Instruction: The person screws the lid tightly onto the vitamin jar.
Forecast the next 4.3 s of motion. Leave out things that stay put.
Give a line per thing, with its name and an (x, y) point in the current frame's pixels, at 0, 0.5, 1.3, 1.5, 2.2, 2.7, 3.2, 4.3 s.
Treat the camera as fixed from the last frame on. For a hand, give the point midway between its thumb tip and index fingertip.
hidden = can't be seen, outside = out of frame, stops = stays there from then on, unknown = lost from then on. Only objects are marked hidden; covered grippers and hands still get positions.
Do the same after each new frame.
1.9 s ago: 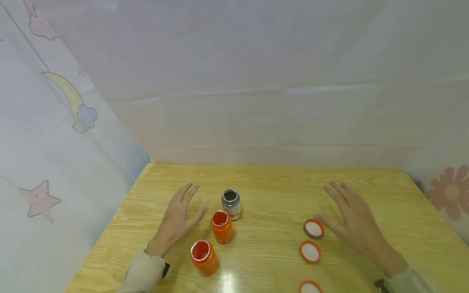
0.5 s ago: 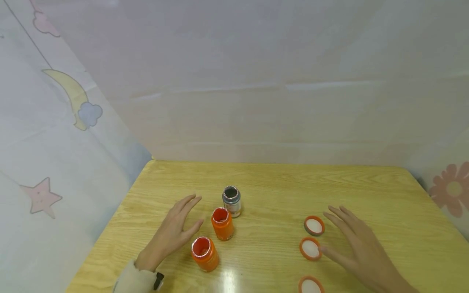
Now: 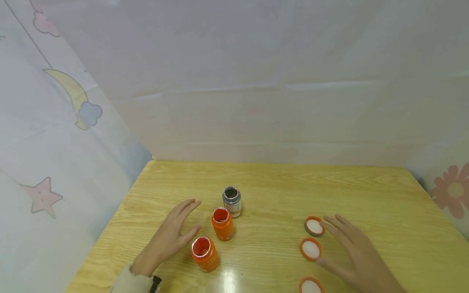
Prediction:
left hand: (205, 216) (203, 221) (200, 234) (200, 239) (205, 250) (209, 253) (211, 254) (213, 255)
right hand: (324, 243) (321, 254) (317, 266) (316, 270) (316, 283) (315, 286) (315, 288) (313, 291)

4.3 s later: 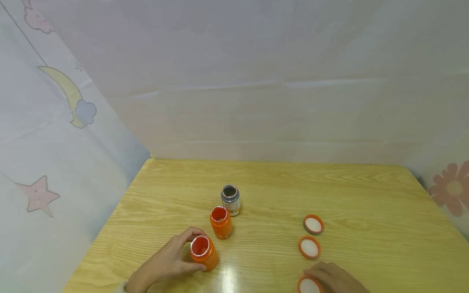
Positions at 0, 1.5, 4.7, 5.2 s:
orange vitamin jar: (204, 254) (222, 263) (238, 268) (241, 270)
orange jar lid with white liner: (309, 286) (314, 282) (324, 265) (320, 265)
left hand: (211, 254) (230, 266) (248, 270) (249, 271)
right hand: (311, 290) (314, 285) (326, 267) (321, 264)

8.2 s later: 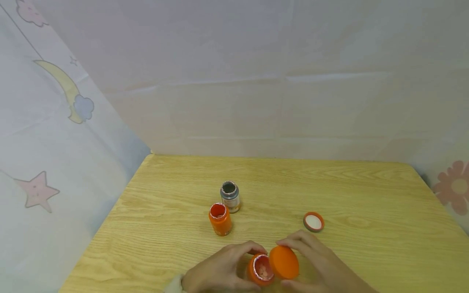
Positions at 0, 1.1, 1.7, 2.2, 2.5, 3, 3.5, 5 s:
orange jar lid with white liner: (284, 262) (273, 269) (269, 267) stops
right hand: (283, 265) (272, 269) (266, 270) (269, 269) stops

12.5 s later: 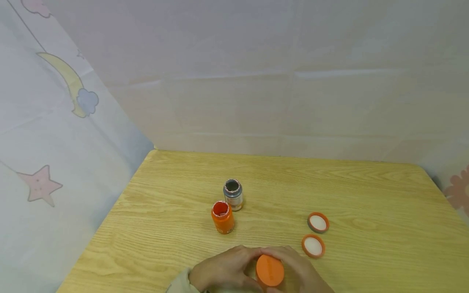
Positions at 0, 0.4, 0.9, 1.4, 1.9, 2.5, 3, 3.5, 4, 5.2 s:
orange vitamin jar: (269, 278) (269, 278) (269, 278) (269, 278) (269, 278) (269, 278) (269, 278) (269, 278) (263, 274) (225, 255)
orange jar lid with white liner: (270, 270) (270, 269) (271, 270) (270, 270) (270, 270) (271, 270) (270, 270) (270, 270) (262, 264) (222, 246)
left hand: (277, 277) (275, 277) (276, 278) (277, 276) (276, 277) (279, 278) (276, 278) (280, 276) (269, 276) (231, 259)
right hand: (269, 271) (270, 271) (271, 271) (270, 270) (270, 272) (271, 271) (271, 272) (272, 271) (284, 262) (306, 249)

